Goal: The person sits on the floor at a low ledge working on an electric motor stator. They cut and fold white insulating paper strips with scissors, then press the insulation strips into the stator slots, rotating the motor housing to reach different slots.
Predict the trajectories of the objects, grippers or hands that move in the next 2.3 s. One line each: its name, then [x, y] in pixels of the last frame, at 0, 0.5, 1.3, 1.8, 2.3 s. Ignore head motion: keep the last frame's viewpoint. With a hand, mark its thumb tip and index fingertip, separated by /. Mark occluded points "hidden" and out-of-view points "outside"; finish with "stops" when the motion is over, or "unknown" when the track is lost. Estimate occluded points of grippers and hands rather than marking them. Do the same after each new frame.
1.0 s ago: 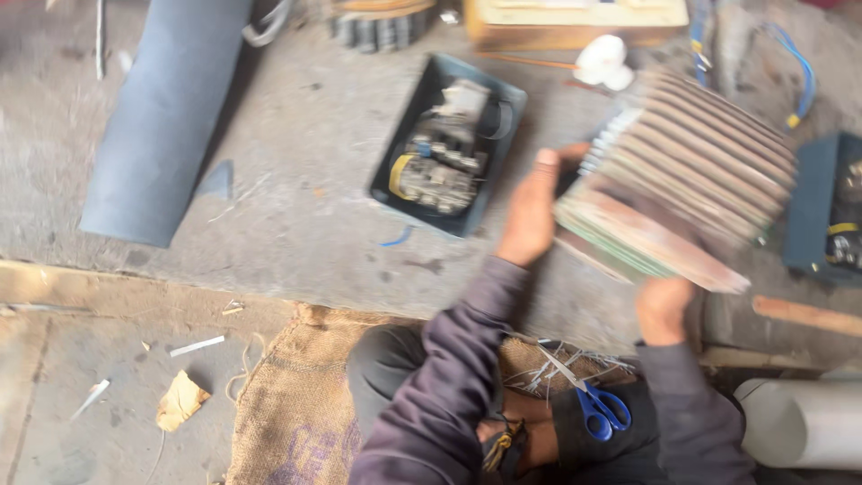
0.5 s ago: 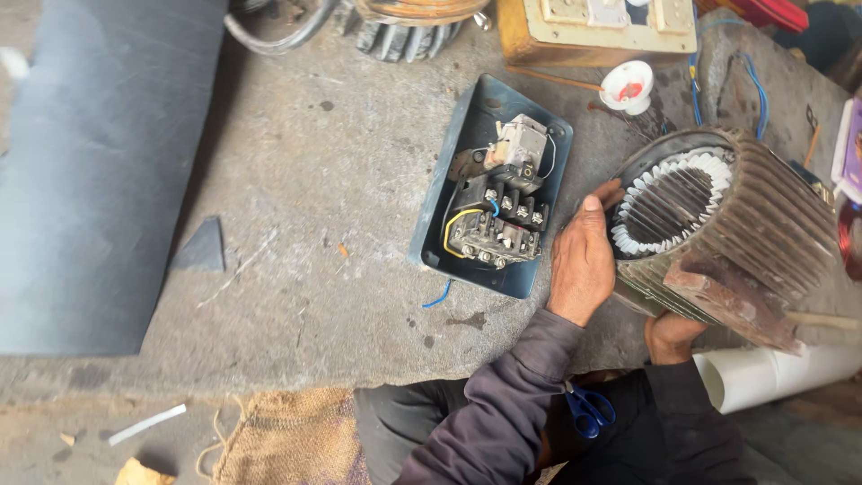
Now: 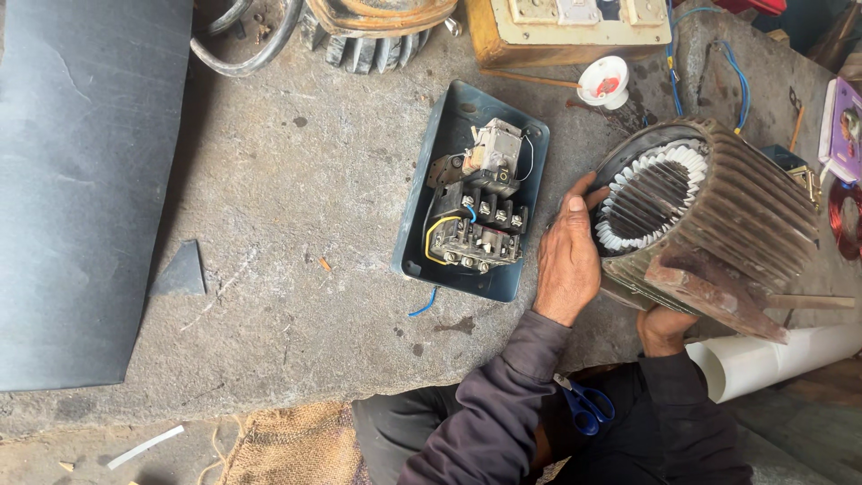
ribbed metal motor stator housing: [706, 225] [703, 224] [583, 190] [555, 184] [552, 180]
left hand: [573, 201]/[591, 174] [570, 200]/[581, 169] [503, 177]/[507, 149] [492, 201]/[485, 177] [500, 167]/[495, 129]
right hand: [695, 273]/[692, 247] [701, 265]/[690, 240] [635, 247]/[615, 225] [655, 252]/[621, 220] [617, 237]/[616, 220]

